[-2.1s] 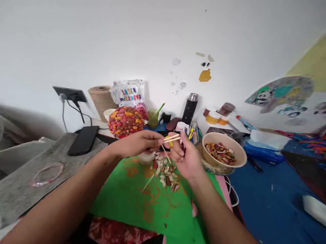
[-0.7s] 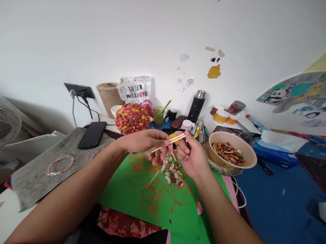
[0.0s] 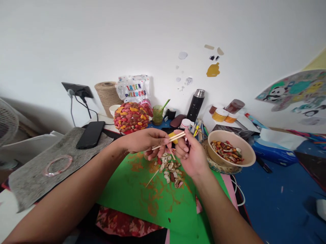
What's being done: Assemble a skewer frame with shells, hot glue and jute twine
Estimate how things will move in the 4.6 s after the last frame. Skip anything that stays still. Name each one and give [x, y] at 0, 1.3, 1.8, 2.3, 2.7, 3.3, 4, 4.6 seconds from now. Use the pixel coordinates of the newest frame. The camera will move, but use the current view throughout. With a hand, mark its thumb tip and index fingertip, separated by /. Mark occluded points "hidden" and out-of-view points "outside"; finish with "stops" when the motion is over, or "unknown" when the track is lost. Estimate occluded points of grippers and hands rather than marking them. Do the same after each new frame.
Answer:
pair of short wooden sticks: [169, 140] [176, 131] [177, 127] [174, 126] stops
left hand: [174, 141]/[166, 150] [165, 125]/[176, 127] [167, 121]/[173, 125] [160, 116]/[171, 121] [156, 117]/[167, 120] [154, 117]/[165, 118] [155, 117]/[165, 118] [157, 117]/[165, 120]
right hand: [184, 127]/[175, 133] [192, 124]/[187, 131] [195, 124]/[187, 128] [191, 126]/[185, 129] [191, 126]/[185, 132] [194, 125]/[181, 129] [195, 124]/[183, 131] [195, 123]/[192, 145]

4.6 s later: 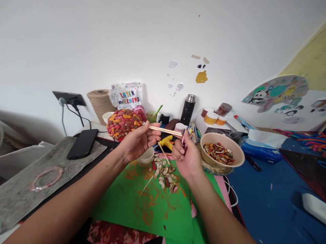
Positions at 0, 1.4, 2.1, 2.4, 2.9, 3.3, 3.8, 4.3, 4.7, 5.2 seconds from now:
pair of short wooden sticks: [166, 131] [156, 139] [157, 135] [154, 131] [154, 132] [154, 132] [155, 134] [157, 135] [157, 131] [158, 135]
small pink-handled scissors: [183, 142] [179, 141] [176, 138] [173, 144] [170, 142] [169, 140] [171, 137] stops
left hand: [150, 123]/[158, 126] [158, 136]/[159, 136] [158, 136]/[157, 142] [156, 132]/[157, 136] [155, 133]/[156, 138] [156, 133]/[154, 141] [156, 134]/[155, 143] [158, 134]/[156, 142] [158, 131]/[158, 138] [161, 135]/[157, 143]
right hand: [185, 128]/[184, 149] [170, 136]/[175, 149] [171, 135]/[164, 139] [175, 134]/[162, 137] [171, 137]/[160, 140] [170, 137]/[160, 140] [171, 136]/[162, 140] [172, 136]/[164, 141] stops

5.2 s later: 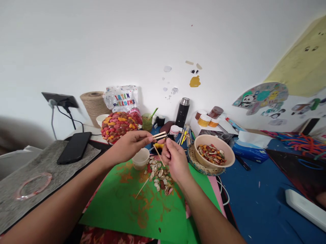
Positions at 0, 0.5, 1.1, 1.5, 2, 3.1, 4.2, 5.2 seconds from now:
pair of short wooden sticks: [153, 138] [153, 137] [153, 138] [152, 139] [150, 142] [157, 145] [154, 138] [154, 138]
small pink-handled scissors: [167, 138] [167, 137] [166, 139] [165, 145] [165, 149] [173, 143] [172, 141] [173, 139]
left hand: [156, 138]/[152, 146] [154, 136]/[152, 145] [156, 138]/[152, 147] [154, 140]/[153, 148] [154, 143]/[150, 151] [157, 143]/[154, 144] [158, 137]/[160, 137] [157, 137]/[159, 137]
right hand: [168, 138]/[159, 144] [168, 138]/[160, 144] [168, 138]/[159, 145] [168, 139]/[158, 147] [167, 140]/[158, 147] [166, 141]/[168, 150] stops

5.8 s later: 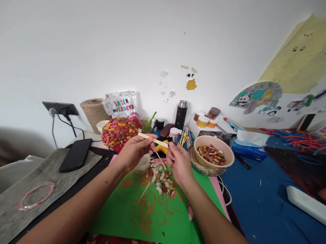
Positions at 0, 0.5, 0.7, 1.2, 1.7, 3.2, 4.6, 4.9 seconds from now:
pair of short wooden sticks: [153, 140] [153, 140] [153, 140] [153, 140] [153, 140] [149, 148] [153, 142] [154, 143]
small pink-handled scissors: [174, 141] [172, 141] [172, 141] [172, 141] [173, 144] [169, 150] [159, 148] [161, 145]
left hand: [154, 139]/[157, 138] [155, 139]/[157, 138] [155, 139]/[157, 139] [155, 139]/[157, 139] [155, 139]/[157, 139] [146, 140]/[147, 141] [152, 143]/[151, 150] [152, 143]/[151, 149]
right hand: [170, 141]/[172, 153] [169, 141]/[173, 155] [170, 141]/[172, 154] [169, 142]/[172, 156] [167, 143]/[170, 155] [160, 148]/[160, 154] [161, 148]/[154, 154] [162, 146]/[157, 152]

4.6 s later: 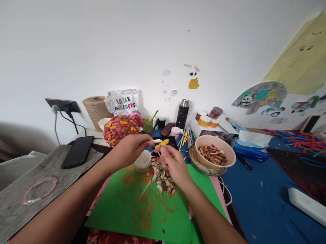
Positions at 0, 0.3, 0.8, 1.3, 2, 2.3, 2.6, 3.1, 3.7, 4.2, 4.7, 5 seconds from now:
left hand: [153, 142]/[152, 148] [154, 141]/[152, 148] [158, 144]/[154, 152] [158, 143]/[153, 153] [160, 145]/[151, 153] [159, 145]/[154, 153] [156, 145]/[156, 151] [160, 144]/[155, 153] [159, 146]/[153, 154] [160, 144]/[154, 154] [159, 144]/[155, 154] [157, 147]/[152, 154]
right hand: [162, 146]/[156, 153] [164, 145]/[158, 150] [166, 144]/[159, 151] [165, 145]/[159, 151] [165, 144]/[160, 152] [166, 144]/[161, 152] [168, 143]/[163, 151] [167, 144]/[162, 152] [166, 145]/[161, 154] stops

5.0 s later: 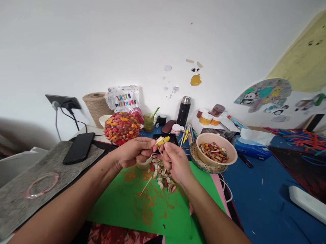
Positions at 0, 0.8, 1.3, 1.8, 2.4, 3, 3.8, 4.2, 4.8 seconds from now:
pair of short wooden sticks: [157, 142] [154, 135] [154, 146] [155, 145] [155, 146] [150, 137] [151, 137] [148, 134] [154, 152]
small pink-handled scissors: [164, 142] [167, 139] [167, 139] [167, 140] [167, 139] [166, 141] [165, 148] [165, 148] [169, 147]
left hand: [158, 144]/[153, 150] [155, 136]/[155, 141] [162, 143]/[163, 145] [163, 143]/[160, 145] [163, 144]/[160, 145] [156, 133]/[152, 134] [154, 131]/[151, 132] [155, 134]/[153, 133] [160, 157]/[156, 152]
right hand: [166, 142]/[162, 152] [169, 140]/[163, 148] [169, 140]/[163, 148] [169, 140]/[163, 149] [169, 140]/[163, 148] [168, 141]/[161, 149] [156, 147]/[158, 152] [158, 145]/[157, 152] [161, 144]/[161, 149]

